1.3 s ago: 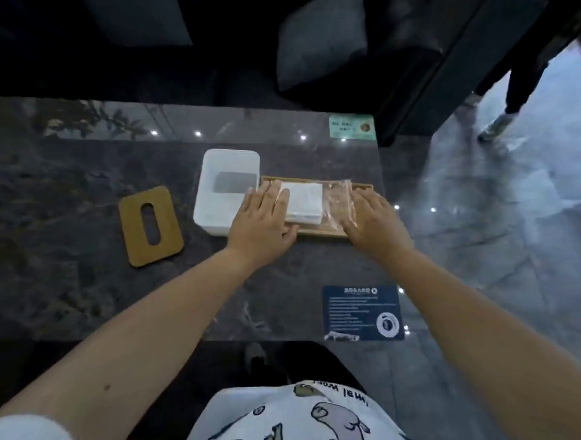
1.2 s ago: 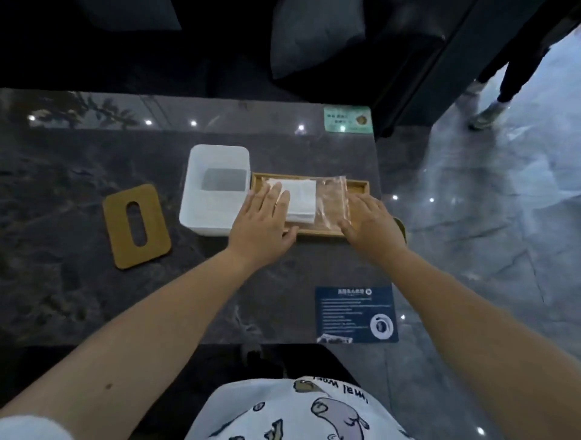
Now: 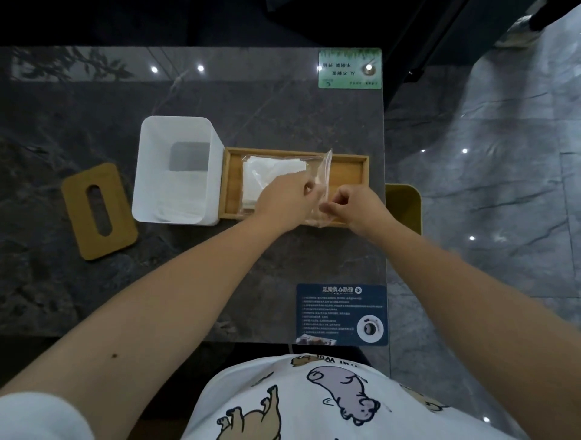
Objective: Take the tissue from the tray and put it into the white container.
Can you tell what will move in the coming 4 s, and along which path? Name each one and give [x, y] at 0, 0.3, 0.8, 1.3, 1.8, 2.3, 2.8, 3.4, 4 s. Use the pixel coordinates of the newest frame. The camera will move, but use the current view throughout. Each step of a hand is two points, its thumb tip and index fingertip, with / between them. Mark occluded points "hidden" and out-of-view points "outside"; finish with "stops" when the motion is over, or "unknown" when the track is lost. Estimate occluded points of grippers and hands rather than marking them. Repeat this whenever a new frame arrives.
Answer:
stack of white tissues: [271, 179] [271, 179] [271, 179] [271, 179] [271, 179] [274, 185] [319, 188] [383, 161] [207, 171]
left hand: [321, 185]/[314, 194] [316, 188]/[317, 197] [300, 182]/[301, 195] [320, 182]/[317, 197] [263, 212]/[253, 191] [267, 214]/[253, 188] [268, 212]/[252, 187] [266, 210]/[249, 184] [171, 168]/[192, 169]
right hand: [319, 205]/[326, 209] [319, 199]/[324, 210] [326, 176]/[324, 172] [321, 188]/[312, 187] [310, 191]/[309, 191] [297, 187]/[300, 188] [338, 183]/[345, 182] [401, 157]/[403, 144] [206, 139]/[193, 134]

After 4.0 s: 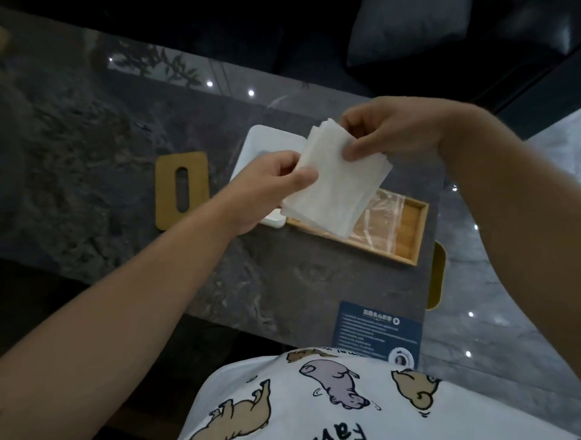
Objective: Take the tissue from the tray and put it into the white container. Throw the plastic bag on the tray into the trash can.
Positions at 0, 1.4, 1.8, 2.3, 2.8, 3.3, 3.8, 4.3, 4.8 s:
stack of white tissues: [336, 180] [271, 189] [266, 186] [269, 192] stops
clear plastic zip bag: [363, 218] [363, 218] [363, 218] [363, 218] [363, 218] [363, 218] [349, 212] [417, 244] [500, 280]
left hand: [316, 170]/[315, 175] [257, 192]/[253, 169] [259, 194]/[243, 198] [258, 218]/[251, 184] [305, 296]/[297, 245] [311, 295]/[309, 247] [303, 292]/[301, 248] [347, 285]/[355, 252] [436, 259]/[439, 244]
right hand: [341, 156]/[330, 149] [285, 180]/[293, 170] [274, 205]/[287, 200] [300, 214]/[308, 189] [345, 294]/[371, 249] [359, 277]/[386, 244] [378, 236]/[386, 237] [457, 263]/[453, 264] [494, 309]/[502, 308]

